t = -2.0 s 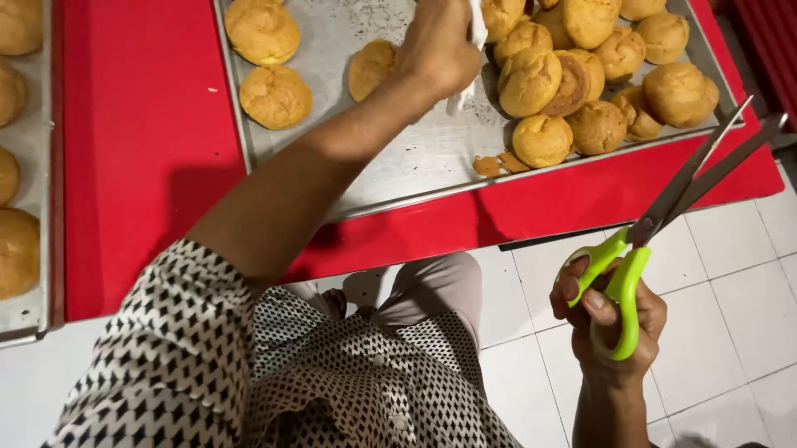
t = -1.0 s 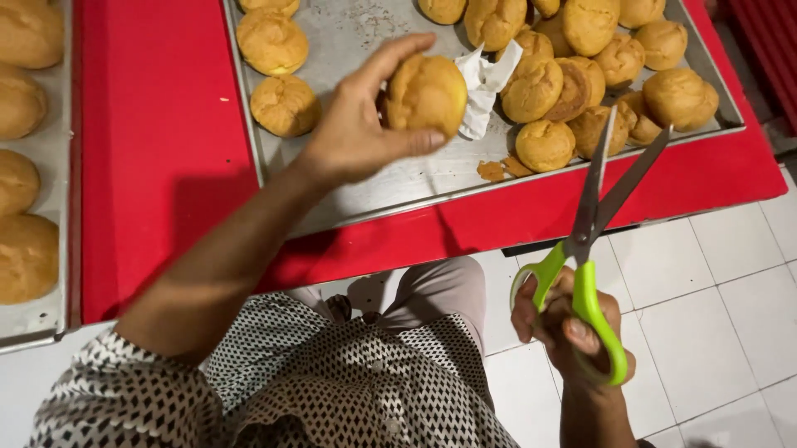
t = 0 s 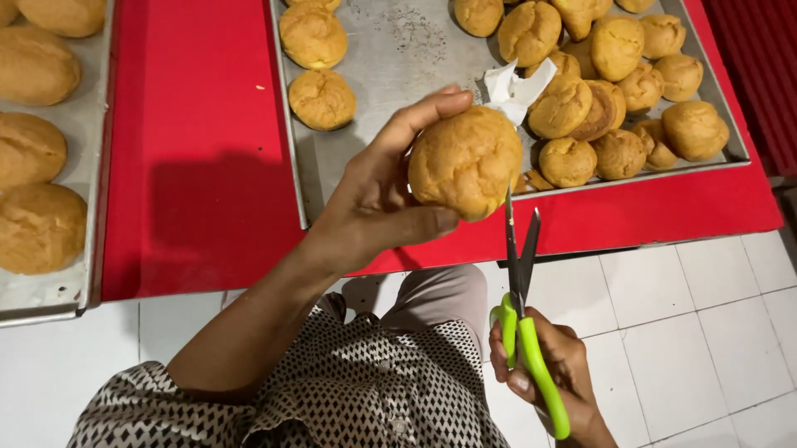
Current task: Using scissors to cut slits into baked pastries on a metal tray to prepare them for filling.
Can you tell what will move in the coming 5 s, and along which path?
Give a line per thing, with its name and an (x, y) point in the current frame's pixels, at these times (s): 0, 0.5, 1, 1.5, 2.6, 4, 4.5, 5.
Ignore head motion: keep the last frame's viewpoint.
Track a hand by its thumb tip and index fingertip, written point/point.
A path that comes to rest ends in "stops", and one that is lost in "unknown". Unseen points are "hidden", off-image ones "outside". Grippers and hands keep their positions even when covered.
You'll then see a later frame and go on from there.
green-handled scissors: (518, 305) (519, 355) (513, 340) (505, 331) (490, 321) (493, 319) (491, 320) (486, 326)
round golden pastry: (464, 162) (425, 155) (420, 160) (426, 168) (434, 179) (450, 181) (449, 172) (440, 171)
left hand: (458, 220)/(461, 105) (417, 200)/(411, 88) (416, 214)/(414, 92) (421, 219)/(432, 105) (458, 213)/(452, 113) (470, 229)/(441, 129) (468, 227)/(439, 111) (462, 222)/(421, 115)
right hand: (510, 380)/(495, 332) outside/(488, 389) (536, 428)/(493, 390) (527, 420)/(489, 372) (508, 411)/(481, 357) (495, 403)/(475, 370) (480, 395)/(471, 385) (485, 412)/(468, 384)

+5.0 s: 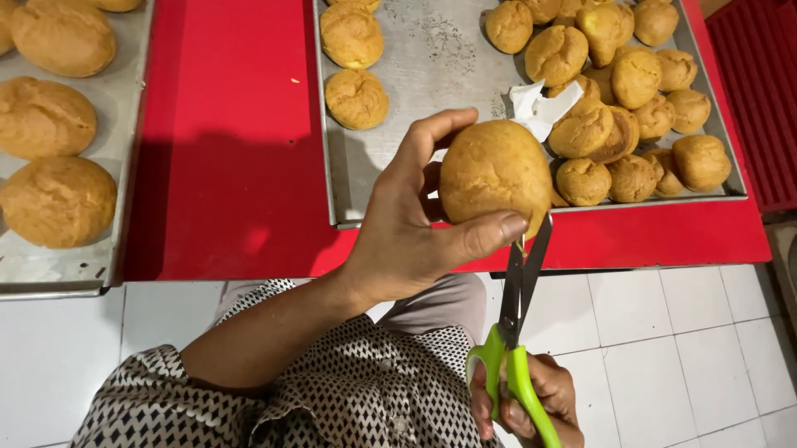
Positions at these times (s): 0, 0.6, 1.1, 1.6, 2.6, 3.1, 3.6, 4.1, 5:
green-handled scissors: (509, 331) (508, 325) (503, 322) (509, 323) (503, 323) (499, 323) (494, 323) (500, 321) (500, 322)
round golden pastry: (496, 178) (500, 185) (499, 186) (500, 188) (490, 185) (492, 183) (486, 181) (489, 190) (492, 199)
left hand: (516, 229)/(475, 123) (525, 245)/(492, 130) (510, 214)/(484, 150) (517, 236)/(492, 133) (500, 212)/(478, 135) (499, 220)/(489, 122) (489, 192)/(470, 157) (496, 220)/(479, 138) (510, 234)/(487, 138)
right hand: (508, 413)/(488, 386) (502, 401)/(479, 386) (492, 396)/(477, 381) (501, 399)/(486, 385) (503, 403)/(488, 386) (492, 397)/(475, 381) (486, 395)/(470, 379) (490, 395)/(476, 379) (499, 400)/(485, 380)

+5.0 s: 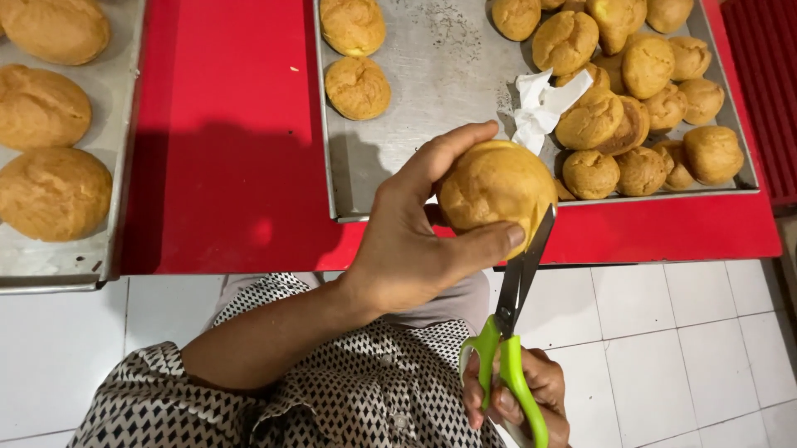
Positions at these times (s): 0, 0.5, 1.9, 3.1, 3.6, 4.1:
green-handled scissors: (504, 321) (504, 320) (497, 342) (507, 339) (526, 334) (531, 307)
round golden pastry: (498, 197) (501, 193) (510, 231) (513, 236) (517, 236) (485, 217)
left hand: (517, 233)/(493, 133) (507, 208)/(475, 145) (528, 294)/(492, 182) (529, 269)/(531, 143) (493, 295)/(536, 173) (491, 227)/(492, 153)
right hand: (503, 400)/(488, 379) (493, 395)/(475, 374) (473, 382)/(482, 381) (496, 405)/(492, 396) (535, 418)/(490, 392) (588, 402)/(508, 364)

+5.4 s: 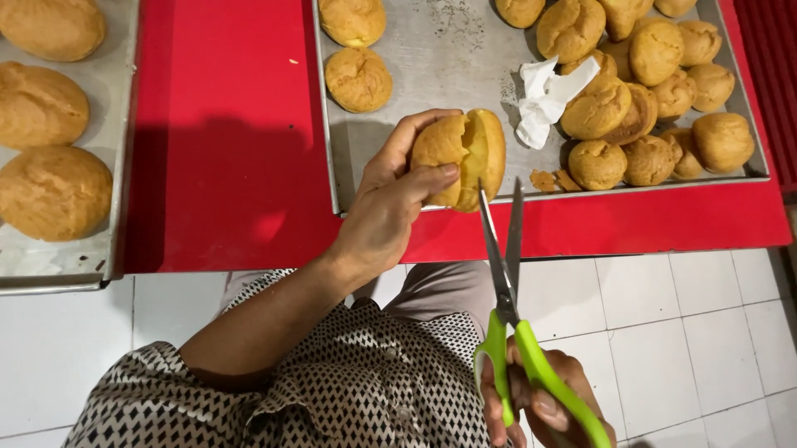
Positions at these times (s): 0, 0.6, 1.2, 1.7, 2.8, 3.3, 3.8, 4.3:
green-handled scissors: (507, 305) (495, 315) (490, 290) (489, 284) (497, 283) (534, 295) (542, 294) (564, 282)
round golden pastry: (458, 158) (441, 159) (465, 174) (475, 182) (484, 181) (385, 105) (384, 141) (376, 140)
left hand: (452, 169)/(457, 120) (445, 151)/(438, 129) (471, 178)/(473, 139) (479, 190)/(491, 146) (485, 190)/(484, 133) (428, 141)/(394, 67) (409, 196)/(420, 122) (434, 181)/(462, 152)
right hand: (545, 404)/(510, 361) (518, 397)/(488, 389) (499, 367)/(481, 360) (485, 359)/(487, 372) (506, 366)/(497, 364) (546, 378)/(520, 352) (550, 371)/(526, 355) (567, 357)/(546, 344)

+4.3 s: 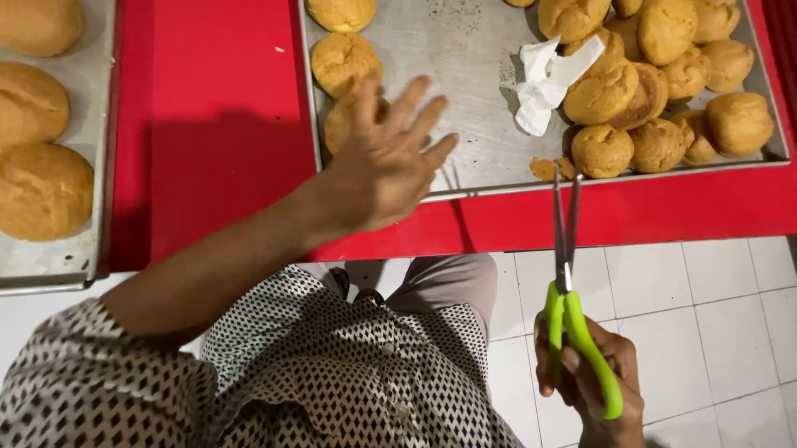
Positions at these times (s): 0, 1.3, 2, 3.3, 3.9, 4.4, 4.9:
green-handled scissors: (564, 276) (613, 283) (782, 145) (790, 148) (781, 156) (794, 173) (645, 320)
round golden pastry: outside outside outside outside outside (567, 44) (663, 88)
crumpled white tissue: (548, 82) (564, 70) (506, 173) (587, 153) stops
left hand: (427, 173)/(456, 142) (536, 112)/(559, 92) (460, 162)/(467, 166) (558, 138)/(554, 144) (512, 44)/outside (554, 82)/(562, 38) (667, 172)/(677, 27)
right hand: (566, 355)/(545, 340) (609, 355)/(594, 330) (734, 165)/(729, 151) (740, 168)/(727, 153) (721, 176)/(715, 159) (740, 187)/(734, 165) (627, 338)/(585, 365)

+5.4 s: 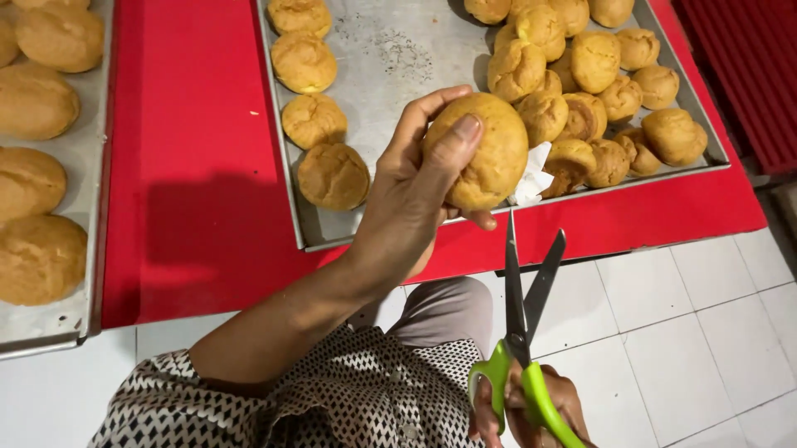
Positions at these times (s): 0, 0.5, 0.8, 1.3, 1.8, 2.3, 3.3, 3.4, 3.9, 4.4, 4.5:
green-handled scissors: (518, 347) (502, 351) (504, 351) (496, 340) (486, 336) (482, 338) (491, 335) (495, 333) (484, 333) (482, 345) (481, 346)
round golden pastry: (476, 149) (435, 149) (431, 149) (438, 160) (441, 171) (439, 180) (445, 195) (448, 189) (446, 190) (429, 194) (425, 195)
left hand: (470, 130)/(476, 97) (439, 138)/(446, 93) (439, 142)/(444, 94) (462, 177)/(458, 106) (465, 186)/(462, 117) (463, 191)/(463, 122) (475, 224)/(489, 140) (476, 221)/(461, 115) (467, 219)/(460, 144) (454, 230)/(453, 140) (452, 232)/(453, 142)
right hand: (509, 394)/(491, 401) (496, 378)/(510, 410) (497, 375)/(510, 409) (502, 393)/(484, 402) (482, 408)/(457, 390) (469, 410)/(453, 409) (488, 405)/(468, 377) (487, 405)/(480, 370) (467, 402)/(454, 411) (479, 418)/(459, 390) (474, 414)/(455, 394)

